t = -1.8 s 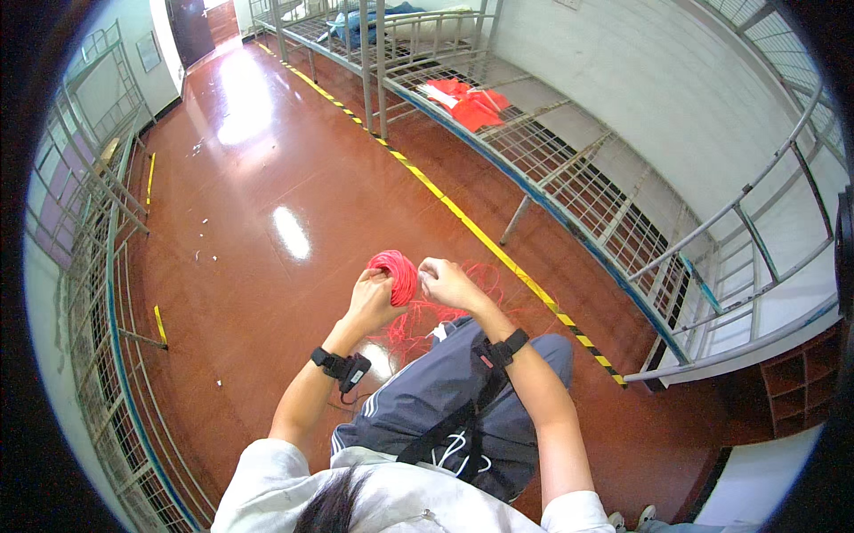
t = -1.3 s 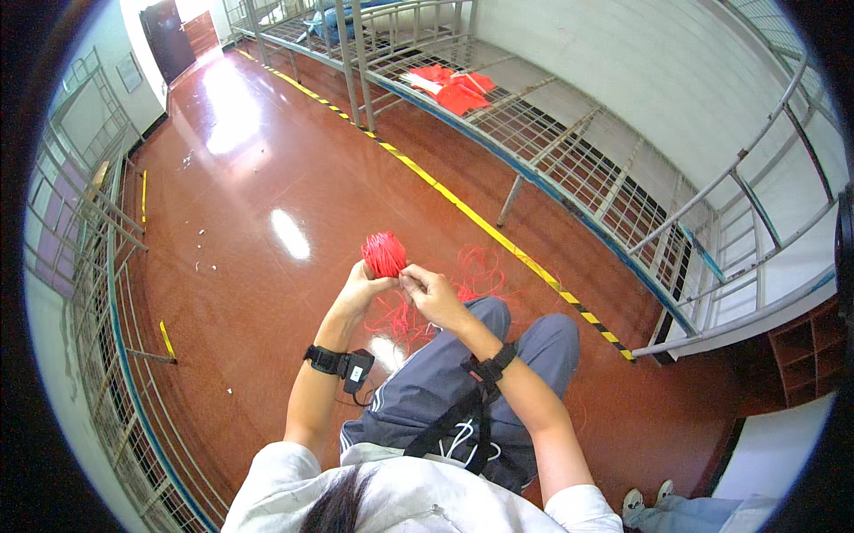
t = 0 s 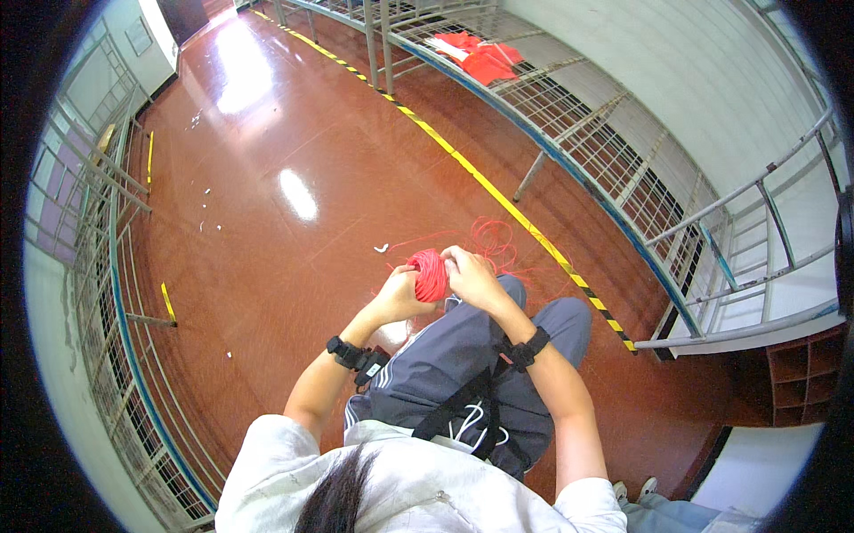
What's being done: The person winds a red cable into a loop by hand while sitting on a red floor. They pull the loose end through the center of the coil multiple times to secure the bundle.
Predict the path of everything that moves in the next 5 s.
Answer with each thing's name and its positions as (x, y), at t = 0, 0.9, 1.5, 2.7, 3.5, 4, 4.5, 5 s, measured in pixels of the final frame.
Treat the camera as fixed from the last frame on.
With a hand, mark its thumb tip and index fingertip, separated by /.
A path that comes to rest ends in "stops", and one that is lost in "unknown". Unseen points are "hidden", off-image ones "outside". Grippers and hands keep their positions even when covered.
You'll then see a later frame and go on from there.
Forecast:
red cable coil: (427, 274) (410, 233) (428, 244) (429, 244) (400, 198) (433, 252) (446, 261) (448, 239)
left hand: (433, 308)/(428, 294) (402, 220)/(418, 219) (418, 253)/(427, 239) (453, 268)/(443, 250) (385, 174)/(396, 175) (414, 255)/(426, 231) (456, 293)/(448, 275) (452, 265)/(458, 251)
right hand: (447, 259)/(446, 257) (442, 270)/(441, 267) (454, 283)/(455, 279) (455, 246)/(453, 245) (443, 303)/(448, 306) (491, 250)/(497, 255) (475, 250)/(476, 250) (457, 269)/(455, 266)

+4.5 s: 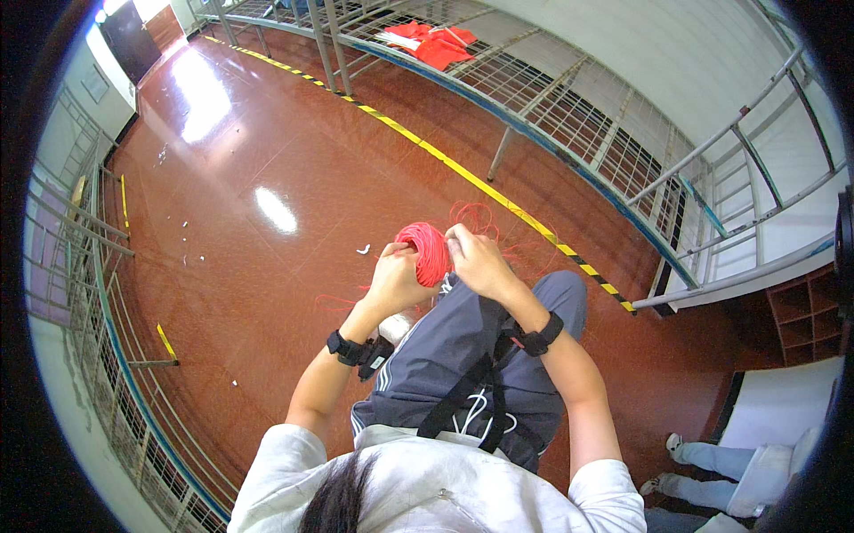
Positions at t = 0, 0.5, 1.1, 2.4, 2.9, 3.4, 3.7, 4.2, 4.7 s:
red cable coil: (423, 253) (421, 231) (416, 254) (407, 291) (381, 239) (386, 215) (410, 221) (388, 222) (378, 257)
left hand: (438, 284)/(428, 267) (430, 256)/(433, 241) (407, 259)/(419, 240) (393, 321)/(394, 305) (399, 277)/(391, 251) (413, 246)/(399, 228) (428, 259)/(432, 235) (375, 215)/(391, 207) (352, 258)/(366, 255)
right hand: (450, 238)/(451, 237) (435, 260)/(432, 257) (455, 269)/(455, 266) (428, 235)/(430, 237) (409, 243)/(405, 243) (423, 257)/(415, 257) (429, 243)/(425, 245) (412, 265)/(411, 264) (431, 283)/(430, 278)

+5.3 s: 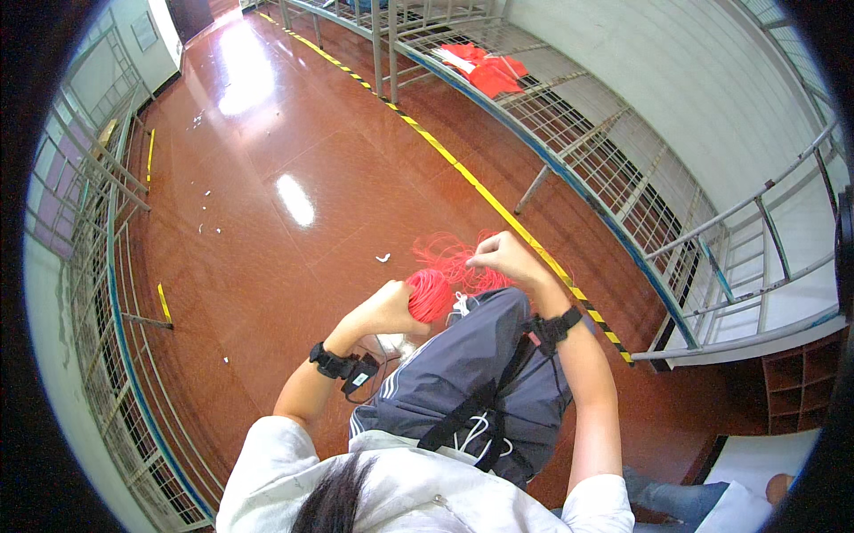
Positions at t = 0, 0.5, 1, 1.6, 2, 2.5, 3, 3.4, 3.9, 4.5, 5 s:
red cable coil: (428, 294) (433, 259) (440, 263) (378, 225) (388, 237) (396, 241) (366, 237) (379, 251) (372, 262) (366, 263) (380, 265)
left hand: (425, 325)/(416, 313) (452, 289)/(445, 272) (428, 250)/(447, 252) (351, 212)/(368, 210) (366, 216)/(379, 211) (373, 224)/(387, 222) (340, 223)/(351, 219) (366, 237)/(376, 236) (367, 246)/(373, 249) (367, 248)/(371, 252) (380, 249)/(383, 252)
right hand: (469, 263)/(473, 270) (447, 282)/(452, 277) (444, 287)/(454, 265) (465, 290)/(465, 284) (462, 316)/(451, 285) (430, 294)/(425, 284) (456, 291)/(448, 304) (533, 250)/(505, 230) (513, 241)/(498, 243) (497, 252)/(493, 239) (526, 238)/(516, 246)

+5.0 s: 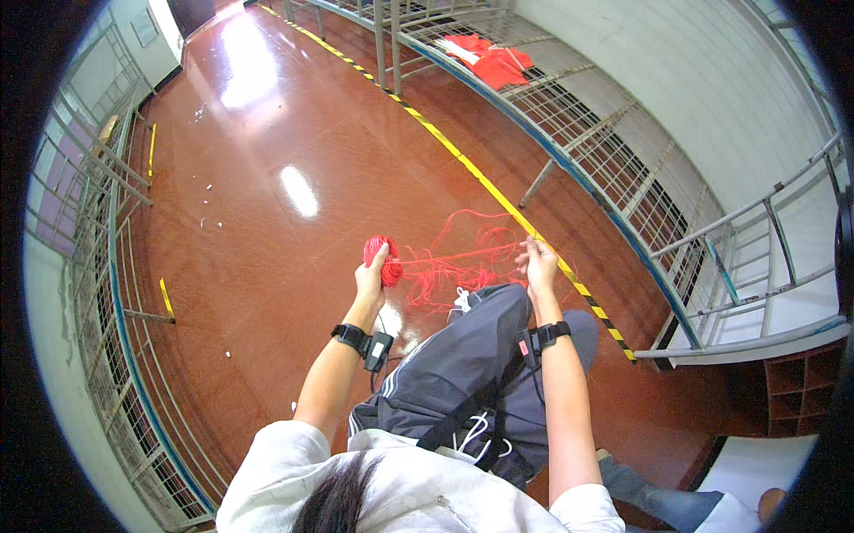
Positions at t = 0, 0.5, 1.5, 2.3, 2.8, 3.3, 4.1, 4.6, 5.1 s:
red cable coil: (383, 261) (366, 264) (352, 210) (411, 267) (428, 285) (414, 266) (404, 279) (402, 288) (388, 234)
left hand: (383, 245)/(386, 248) (363, 249)/(369, 253) (337, 198)/(349, 195) (400, 252)/(410, 256) (437, 314)/(428, 300) (431, 292)/(419, 276) (415, 268)/(413, 275) (415, 287)/(413, 283) (381, 228)/(387, 222)
right hand: (532, 235)/(522, 244) (502, 263)/(506, 249) (491, 281)/(485, 279) (449, 269)/(452, 278) (447, 262)/(441, 264) (445, 267)/(436, 278) (404, 307)/(414, 285) (443, 283)/(447, 268) (424, 314)/(422, 310)

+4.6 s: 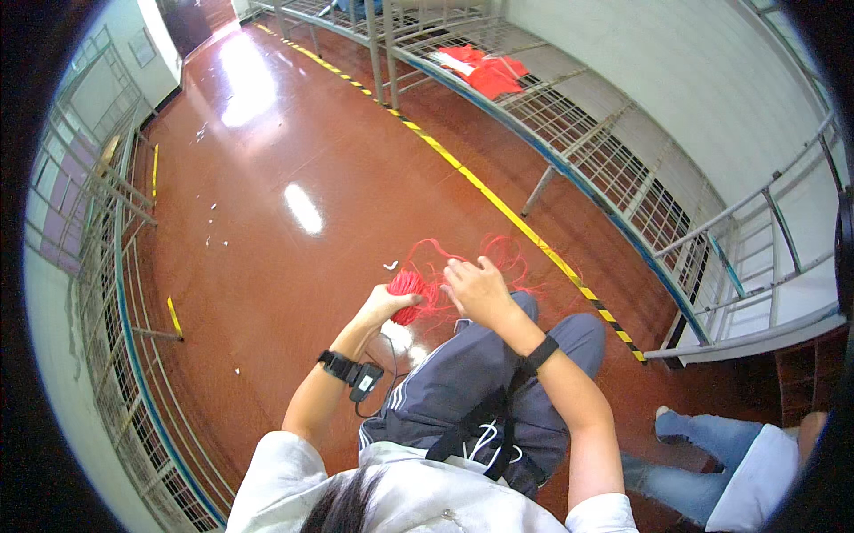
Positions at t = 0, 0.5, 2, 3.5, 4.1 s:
red cable coil: (407, 296) (391, 243) (417, 284) (423, 286) (411, 271)
left hand: (420, 294)/(418, 291) (384, 237)/(390, 231) (430, 307)/(416, 294) (423, 295)/(429, 286) (423, 279)/(420, 280)
right hand: (447, 288)/(451, 274) (430, 320)/(428, 316) (451, 279)/(455, 288) (453, 283)/(461, 280) (435, 276)/(431, 269)

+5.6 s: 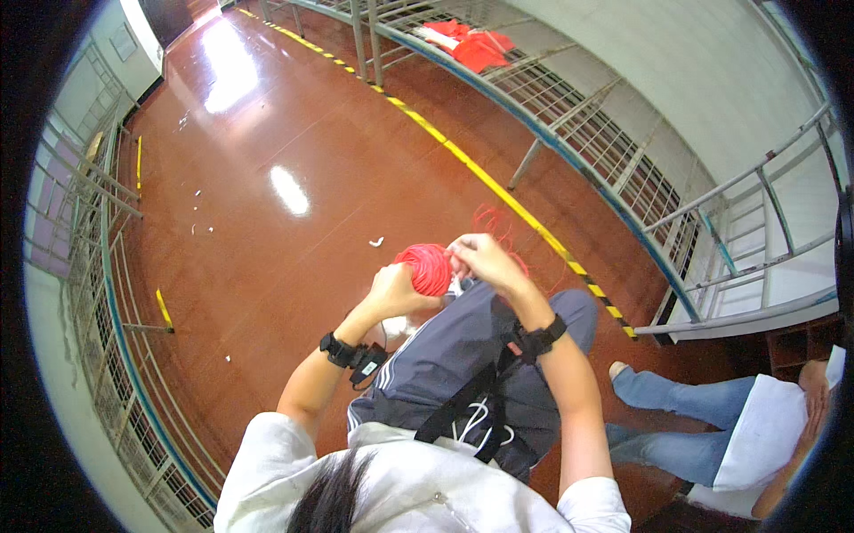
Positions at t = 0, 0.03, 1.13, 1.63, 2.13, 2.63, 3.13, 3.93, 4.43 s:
red cable coil: (423, 269) (425, 266) (386, 247) (423, 293) (423, 275) (408, 244) (404, 260) (385, 254) (382, 249)
left hand: (443, 300)/(421, 290) (441, 298)/(415, 286) (354, 218)/(387, 219) (433, 308)/(419, 308) (436, 307)/(423, 294) (432, 261)/(418, 256) (392, 242)/(410, 251) (380, 232)/(390, 237) (354, 228)/(374, 224)
right hand: (453, 245)/(448, 257) (453, 245)/(447, 255) (454, 283)/(443, 279) (452, 272)/(463, 272) (453, 258)/(450, 265) (434, 264)/(433, 262) (416, 259)/(414, 264) (399, 288)/(401, 285) (415, 299)/(408, 291)

